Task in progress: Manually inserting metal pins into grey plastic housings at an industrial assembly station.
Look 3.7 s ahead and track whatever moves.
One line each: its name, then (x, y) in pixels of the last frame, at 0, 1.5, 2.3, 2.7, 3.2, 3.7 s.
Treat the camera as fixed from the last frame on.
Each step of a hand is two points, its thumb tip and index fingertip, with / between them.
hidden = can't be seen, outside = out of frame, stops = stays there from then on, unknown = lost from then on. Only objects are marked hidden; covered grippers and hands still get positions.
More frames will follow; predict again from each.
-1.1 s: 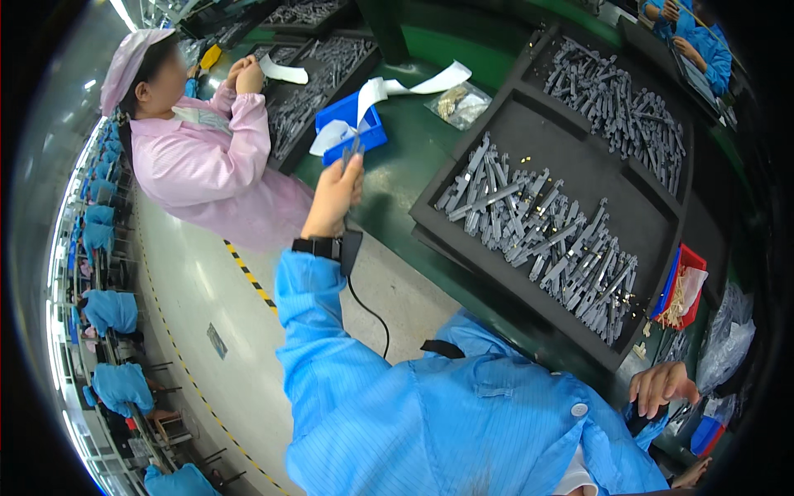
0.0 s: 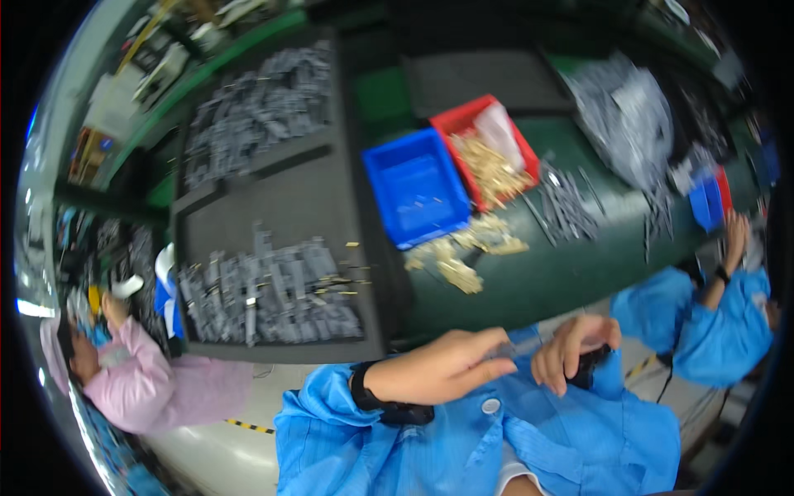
grey plastic housing strip: (501, 351) hidden (534, 273) (534, 273) (534, 273) hidden
left hand: (509, 371)/(502, 359) (591, 260)/(607, 244) outside outside (501, 386)/(508, 369) (522, 347)/(526, 340)
right hand: (619, 340)/(568, 376) (633, 243)/(627, 215) (589, 244)/(584, 245) (594, 242)/(588, 242) (549, 293)/(570, 257) (542, 241)/(559, 203)

